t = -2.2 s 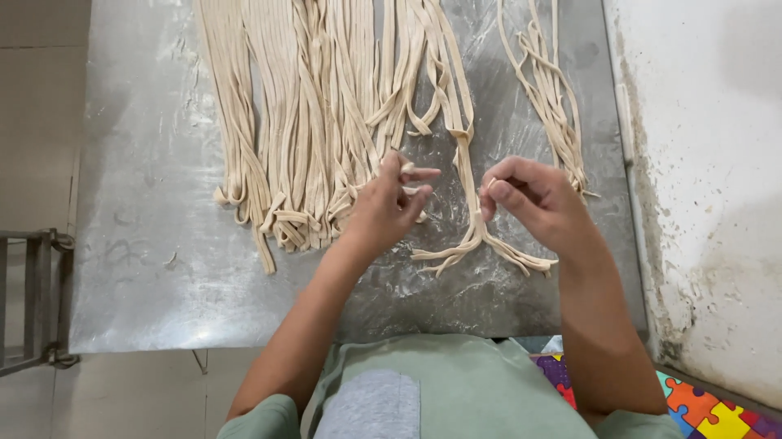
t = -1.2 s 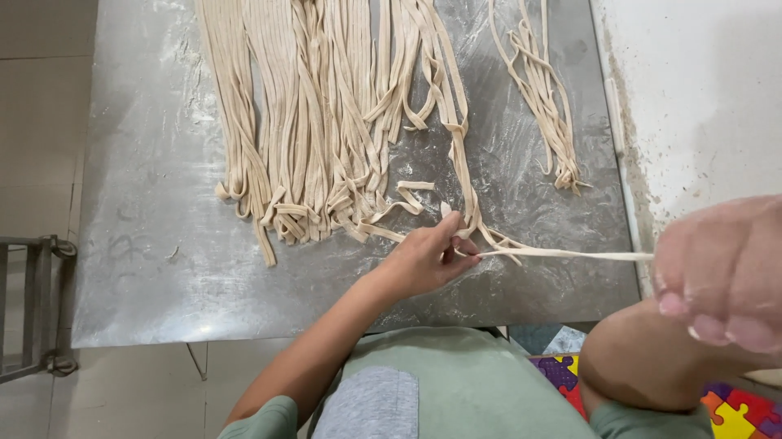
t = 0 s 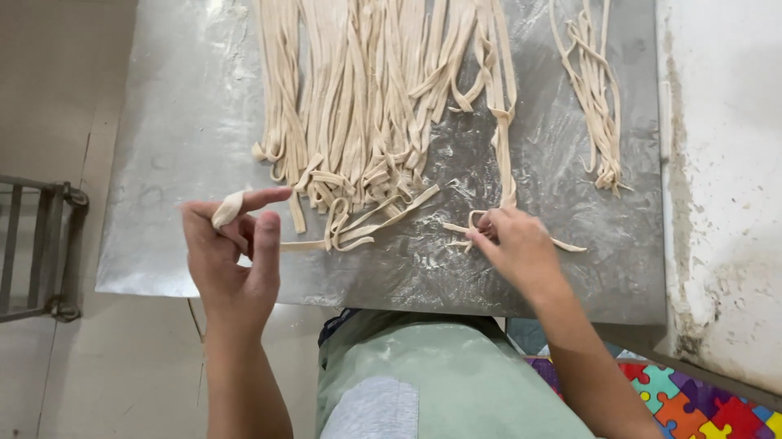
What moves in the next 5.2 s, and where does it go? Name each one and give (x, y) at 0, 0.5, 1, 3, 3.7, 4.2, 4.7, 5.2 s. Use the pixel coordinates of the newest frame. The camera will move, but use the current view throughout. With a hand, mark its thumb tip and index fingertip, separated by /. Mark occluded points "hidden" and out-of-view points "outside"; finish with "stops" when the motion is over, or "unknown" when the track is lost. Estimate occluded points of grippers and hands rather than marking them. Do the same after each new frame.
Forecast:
thin dough strand: (230, 210) (303, 180) (479, 118) (598, 231) hidden hidden hidden hidden
flat dough strip: hidden hidden hidden (486, 172) (504, 188) (508, 199) hidden hidden
left hand: (266, 212)/(244, 231) (339, 188)/(314, 202) (461, 124)/(463, 161) (468, 104)/(459, 89) (502, 246)/(500, 231) (480, 254)/(479, 247) (511, 241)/(493, 216) (517, 230)/(509, 226)
right hand: (473, 236)/(482, 233) (547, 245)/(550, 247) (447, 264)/(437, 220) (665, 243)/(628, 255) (505, 236)/(500, 232) (557, 252)/(558, 245) (519, 229)/(530, 208) (529, 230)/(526, 226)

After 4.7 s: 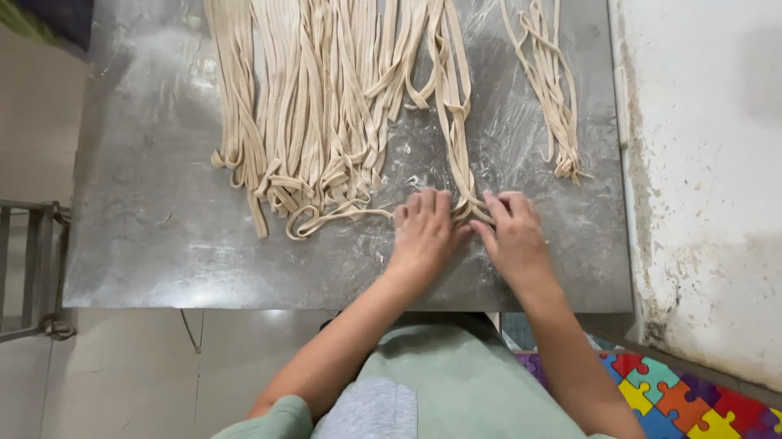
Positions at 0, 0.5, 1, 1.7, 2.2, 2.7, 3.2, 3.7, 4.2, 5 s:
looped dough strand: (330, 217) (330, 217) (330, 217) (315, 224) (324, 220) (327, 220) (408, 177) (355, 231) (377, 202) (389, 219)
left hand: (467, 237)/(449, 213) (467, 225)/(461, 222) (457, 225)/(452, 223) (296, 235)/(293, 228) (301, 218)/(299, 213) (251, 228)/(261, 221) (210, 234)/(224, 217) (325, 235)/(334, 225) (370, 254)/(378, 265) (392, 270)/(393, 252)
right hand: (475, 225)/(485, 203) (481, 224)/(479, 220) (491, 221)/(490, 214) (333, 238)/(329, 235) (336, 232)/(339, 225) (378, 219)/(376, 227) (419, 184)/(397, 185) (366, 204)/(343, 209) (380, 197)/(364, 183) (405, 224)/(392, 226)

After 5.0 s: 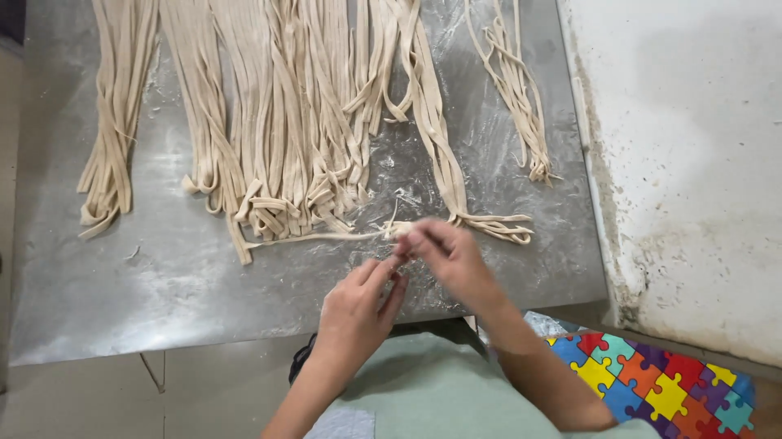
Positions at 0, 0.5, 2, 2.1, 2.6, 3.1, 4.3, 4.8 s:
flat dough strip: hidden hidden (402, 74) (409, 73) (478, 216) (477, 222) hidden hidden
flat dough strip: hidden hidden hidden hidden hidden hidden (379, 82) (484, 218)
left hand: (400, 281)/(398, 263) (356, 290)/(358, 277) (408, 115)/(396, 114) (419, 119)/(410, 119) (506, 281)/(506, 277) (499, 267)/(493, 251) (377, 131)/(369, 135) (499, 274)/(501, 274)

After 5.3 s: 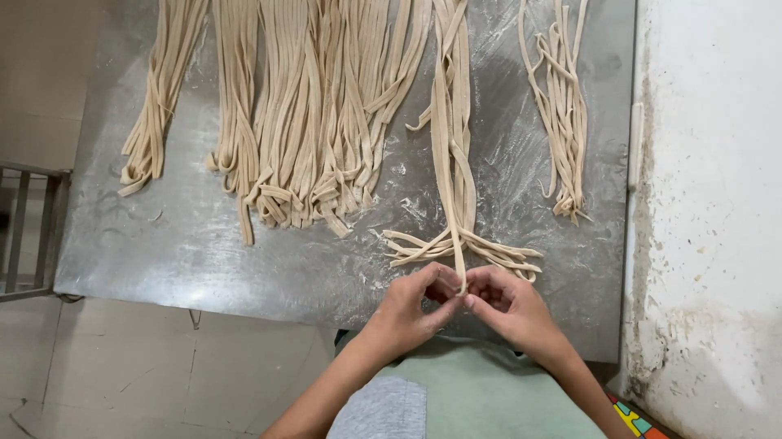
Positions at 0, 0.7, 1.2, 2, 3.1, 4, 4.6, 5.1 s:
flat dough strip: (457, 250) (452, 188) (454, 177) hidden hidden hidden hidden hidden
flat dough strip: hidden hidden hidden hidden (396, 61) (457, 247) stops
left hand: (456, 301)/(454, 291) (408, 237)/(408, 230) (434, 193)/(433, 189) (439, 247)/(452, 236) (383, 118)/(386, 117) (459, 295)/(467, 287) (459, 286)/(458, 273) (459, 300)/(463, 284)
right hand: (470, 298)/(461, 282) (522, 238)/(518, 232) (487, 206)/(489, 203) (501, 252)/(480, 247) (488, 267)/(470, 253) (472, 298)/(462, 288) (467, 289)/(462, 284) (464, 297)/(461, 290)

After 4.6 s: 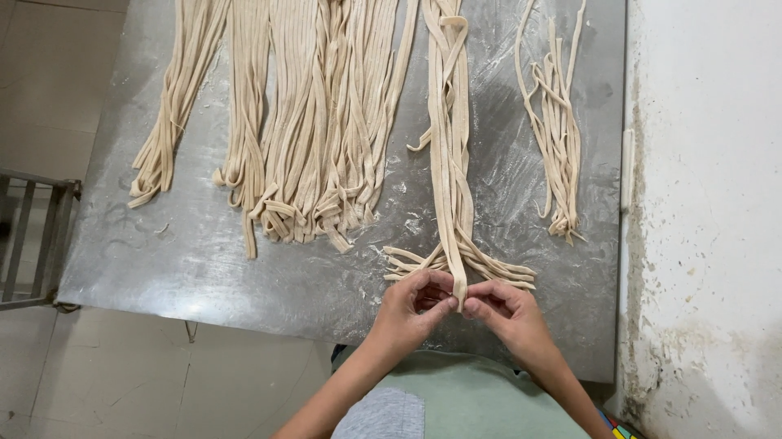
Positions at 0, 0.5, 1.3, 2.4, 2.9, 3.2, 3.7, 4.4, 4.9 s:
bundle of split dough strips: (452, 183) (452, 183) (454, 195) (418, 256) (393, 208) (392, 209) (376, 212) (400, 202) (387, 224)
left hand: (456, 302)/(456, 289) (457, 316)/(461, 300) (447, 280)/(433, 242) (422, 341)/(433, 343) (241, 280)/(244, 301) (276, 321)/(274, 347) (355, 284)/(336, 249) (414, 246)/(392, 219) (409, 258)/(400, 253)
right hand: (465, 305)/(459, 300) (462, 313)/(459, 306) (480, 275)/(488, 250) (480, 335)/(475, 354) (665, 286)/(633, 284) (548, 329)/(531, 334) (467, 288)/(484, 248) (421, 232)/(422, 234) (418, 262)/(430, 265)

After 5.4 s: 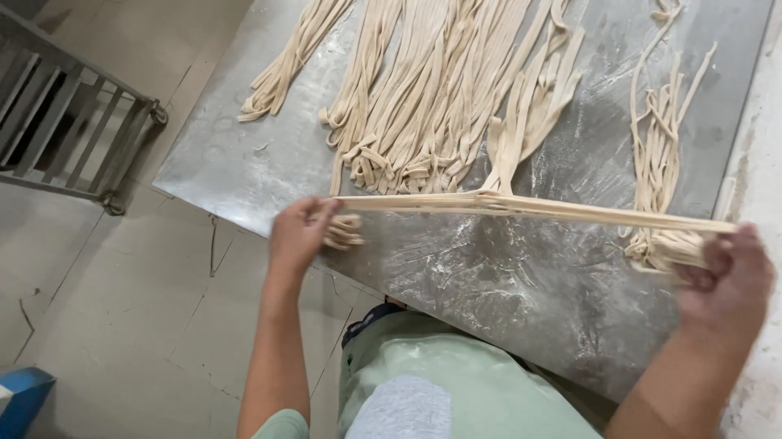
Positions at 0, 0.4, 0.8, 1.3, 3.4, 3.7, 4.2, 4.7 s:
bundle of split dough strips: (501, 183) (468, 206) (462, 205) (472, 213) (593, 201) (518, 204) (501, 205) (491, 207)
left hand: (339, 204)/(339, 213) (322, 211)/(314, 196) (441, 245)/(422, 214) (455, 251)/(436, 222) (442, 213)/(425, 220) (476, 216)/(449, 232) (490, 200)/(462, 222) (393, 196)/(386, 212)
right hand: (733, 230)/(730, 249) (616, 247)/(621, 232) (490, 249)/(502, 220) (476, 246)/(480, 248) (770, 163)/(781, 151) (509, 242)/(508, 186) (476, 246)/(498, 234) (639, 212)/(602, 219)

